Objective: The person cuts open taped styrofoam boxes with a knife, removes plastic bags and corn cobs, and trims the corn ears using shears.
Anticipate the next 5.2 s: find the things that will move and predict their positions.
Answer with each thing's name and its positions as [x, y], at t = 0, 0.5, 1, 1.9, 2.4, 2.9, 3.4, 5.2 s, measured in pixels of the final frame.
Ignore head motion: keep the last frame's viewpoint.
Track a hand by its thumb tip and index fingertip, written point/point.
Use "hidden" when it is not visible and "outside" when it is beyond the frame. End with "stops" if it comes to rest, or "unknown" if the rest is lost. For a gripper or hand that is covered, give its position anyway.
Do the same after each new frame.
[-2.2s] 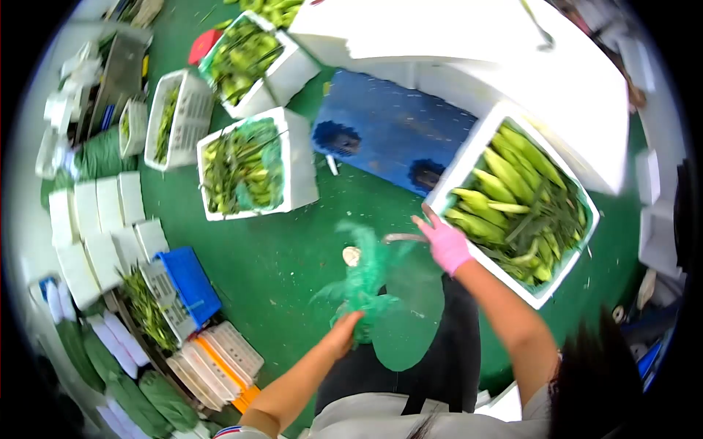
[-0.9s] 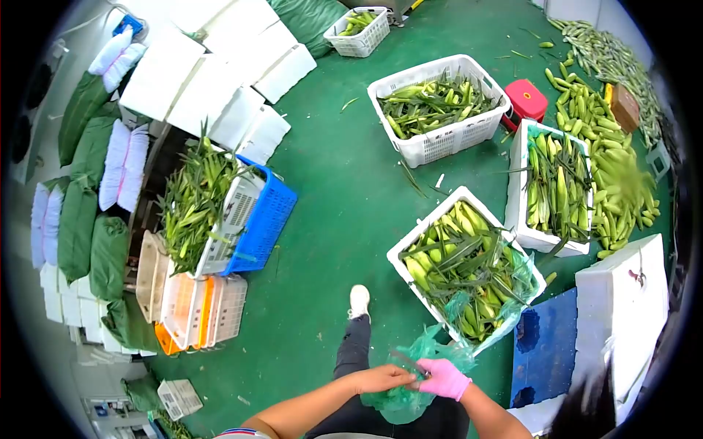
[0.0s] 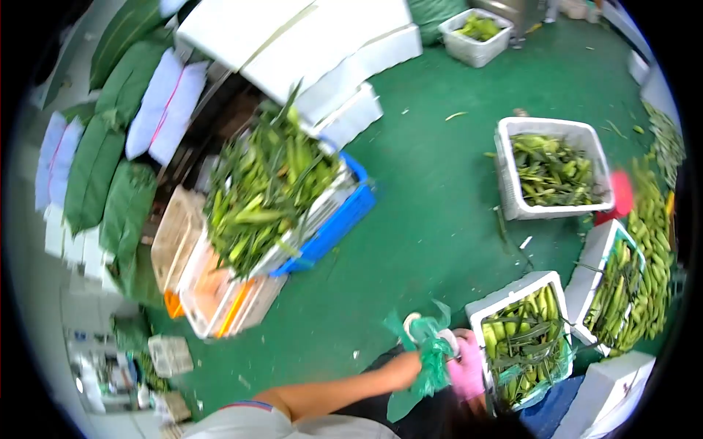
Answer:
curved knife with wooden handle: [524, 381] [541, 316] [492, 337] [412, 358] [424, 432] outside outside hidden
green plastic bag: [425, 357] [482, 342] [447, 237] [506, 151] [536, 185] [536, 185] [536, 185] hidden
left hand: [423, 366]/[430, 359] [496, 373]/[506, 361] [380, 208]/[381, 210] [529, 96]/[535, 104] [567, 254]/[573, 250] [494, 425]/[496, 422] [565, 437]/[567, 428] outside
right hand: [443, 354]/[446, 343] [526, 346]/[506, 345] [411, 207]/[411, 197] [430, 348]/[434, 349] [408, 429]/[407, 426] outside outside unknown

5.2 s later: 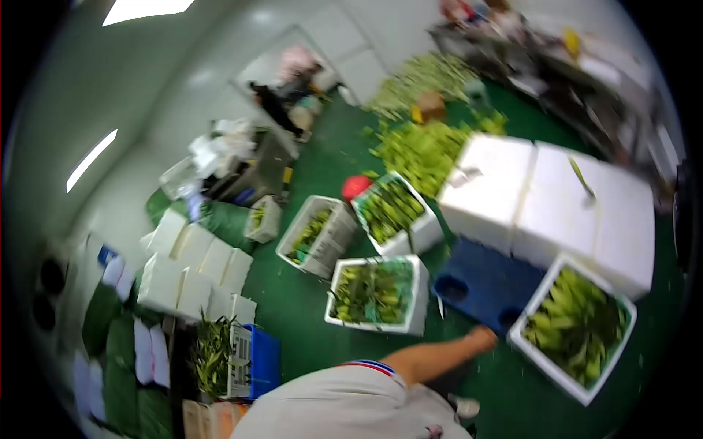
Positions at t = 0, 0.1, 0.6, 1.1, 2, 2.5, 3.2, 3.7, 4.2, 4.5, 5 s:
curved knife with wooden handle: hidden hidden [619, 382] [588, 361] [516, 314] [522, 299] [612, 390] [661, 216] hidden hidden hidden
white styrofoam box of corn: [573, 327] [573, 327] [573, 327] [563, 330] [474, 282] [478, 270] [487, 278] stops
white styrofoam box of corn with taped rim: [623, 230] [623, 230] [623, 230] [623, 230] [623, 230] [623, 230] [623, 230] [622, 233] [614, 257] [620, 270] [607, 332]
white styrofoam lid: [626, 225] [626, 225] [626, 225] [626, 225] [626, 225] [626, 225] [626, 225] [629, 223] [619, 250] [625, 263] [609, 330]
left hand: [489, 338]/[488, 340] [472, 336]/[472, 339] [535, 303]/[528, 296] [535, 305]/[534, 301] [422, 264]/[419, 256] [457, 306]/[459, 302] [549, 351]/[549, 348] [605, 254]/[598, 249] [607, 251]/[599, 251] [607, 281]/[600, 279] [588, 383]/[594, 378]
right hand: outside outside [609, 387]/[607, 392] [601, 383]/[601, 384] [512, 316]/[517, 322] [520, 301]/[523, 307] [607, 397]/[606, 400] [662, 228]/[662, 227] [644, 185]/[645, 187] [653, 208]/[654, 210] [660, 275]/[659, 280]

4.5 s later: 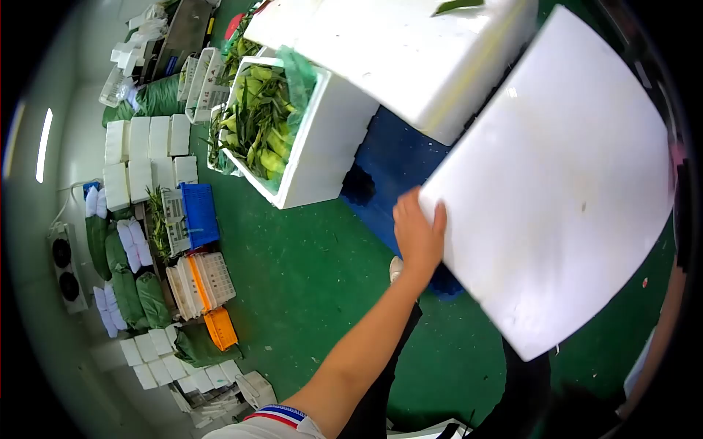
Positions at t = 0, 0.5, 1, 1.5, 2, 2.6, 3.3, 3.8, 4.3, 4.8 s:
curved knife with wooden handle: hidden hidden [481, 354] [542, 273] [542, 253] [451, 373] [439, 380] [352, 345] [258, 279] [271, 207]
white styrofoam box of corn with taped rim: [555, 187] [495, 275] [396, 229] [432, 236] [432, 236] [432, 236] [404, 246] [391, 245] stops
white styrofoam lid: [555, 184] [486, 285] [389, 234] [412, 236] [412, 236] [412, 236] [397, 249] [382, 250] stops
left hand: [440, 206]/[417, 190] [388, 341]/[404, 342] [309, 275]/[291, 256] [459, 318]/[466, 289] [457, 318]/[467, 294] [448, 310]/[460, 289] [291, 267]/[296, 258] [277, 303]/[285, 293] [239, 283]/[244, 278] [228, 259]/[231, 257]
right hand: [669, 138]/[670, 145] [619, 296]/[616, 296] [459, 358]/[461, 353] [532, 293]/[538, 276] [534, 275]/[537, 257] [443, 389]/[452, 378] [429, 379]/[436, 373] [340, 347]/[350, 342] [252, 286]/[262, 284] [269, 227]/[270, 216]

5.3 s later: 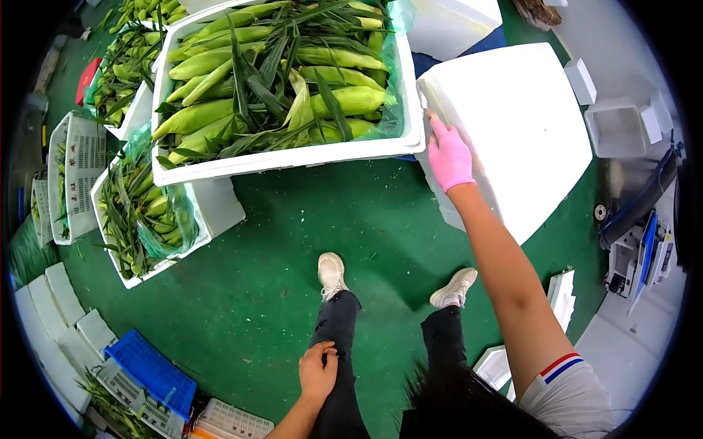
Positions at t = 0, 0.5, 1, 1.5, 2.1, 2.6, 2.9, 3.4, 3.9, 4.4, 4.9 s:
curved knife with wooden handle: [425, 109] [469, 184] [531, 322] [567, 193] [553, 45] [511, 71] [461, 103] [625, 218] [595, 232] [567, 244] [594, 172]
white styrofoam lid: [513, 132] [513, 132] [513, 132] [569, 121] [536, 3] [533, 12] outside [578, 109] [584, 271] [587, 264] [587, 264]
green plastic bag: hidden hidden hidden [550, 96] [550, 96] [550, 96] [550, 96] [557, 108] [562, 118] [568, 106] [632, 110]
left hand: [331, 354]/[332, 345] [344, 349]/[345, 342] [485, 252]/[467, 246] [595, 169]/[569, 166] outside outside unknown
right hand: [433, 137]/[430, 115] [466, 215]/[472, 193] [528, 337]/[533, 326] [584, 260]/[583, 257] [556, 50]/[550, 48] [501, 64]/[495, 66] [467, 113]/[459, 107] [626, 215]/[619, 214] [587, 308]/[584, 311] [570, 246]/[558, 251] [595, 189]/[588, 185]

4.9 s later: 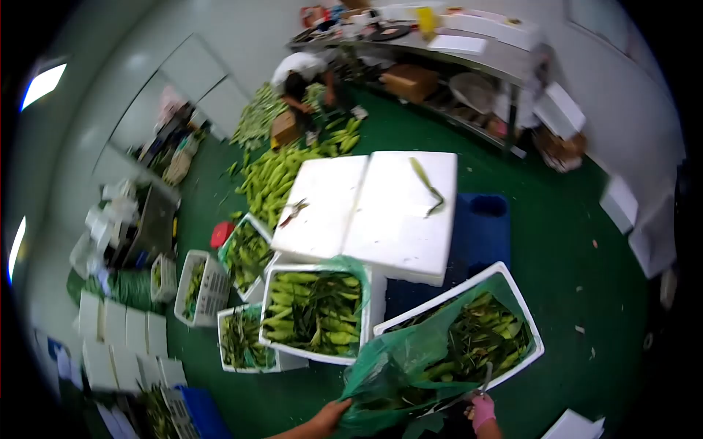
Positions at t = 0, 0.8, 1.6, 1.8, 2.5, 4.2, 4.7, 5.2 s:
curved knife with wooden handle: [484, 384] [478, 388] [340, 388] [326, 415] hidden hidden outside [164, 431]
green plastic bag: [395, 373] [427, 371] [326, 390] [310, 407] [330, 405] outside outside outside
corn cob in green husk: hidden hidden [460, 380] [460, 380] [431, 393] hidden hidden hidden
left hand: [355, 398]/[362, 400] [391, 414]/[401, 406] [305, 403]/[317, 401] [281, 385]/[292, 383] [302, 438]/[300, 427] unknown
right hand: [472, 398]/[474, 394] [476, 385]/[468, 383] [343, 395]/[338, 384] [327, 428]/[323, 422] [434, 397]/[442, 397] unknown

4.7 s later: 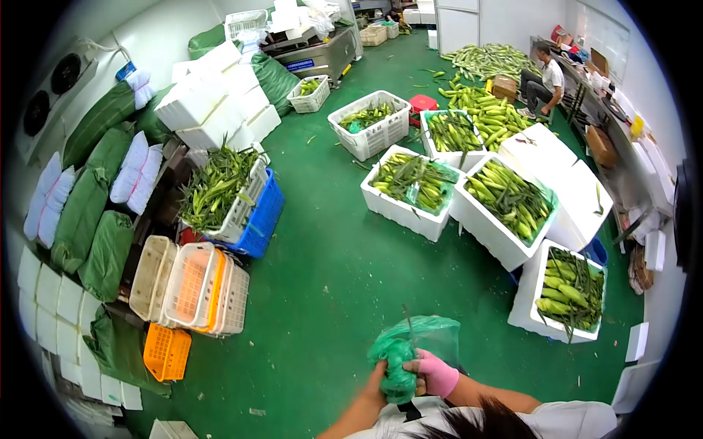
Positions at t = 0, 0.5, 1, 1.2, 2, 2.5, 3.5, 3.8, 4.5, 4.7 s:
curved knife with wooden handle: [412, 338] [371, 164] [306, 127] [324, 128] [397, 139] [367, 160] [385, 172] [383, 157] [364, 116] [361, 118]
green plastic bag: [404, 357] [325, 250] [299, 179] [343, 162] [345, 93] [371, 105] stops
strip of clear tape with green plastic scrap: [414, 190] [414, 190] [414, 190] [414, 190] [414, 190] [416, 185] [390, 122] [353, 107] [373, 117] [373, 117]
left hand: [382, 356]/[404, 356] [305, 206]/[314, 208] [298, 132]/[300, 132] [325, 119]/[324, 117] [354, 80]/[351, 78] [415, 152]/[418, 154] [400, 102]/[393, 104] [366, 83]/[367, 85] [346, 81]/[343, 85] [340, 98]/[336, 103]
right hand: [406, 367]/[398, 361] [367, 177]/[365, 175] [298, 127]/[301, 131] [331, 125]/[334, 128] [389, 137]/[389, 141] [360, 153]/[361, 157] [384, 168]/[383, 172] [378, 154]/[378, 157] [355, 115]/[356, 118] [356, 116]/[354, 118]

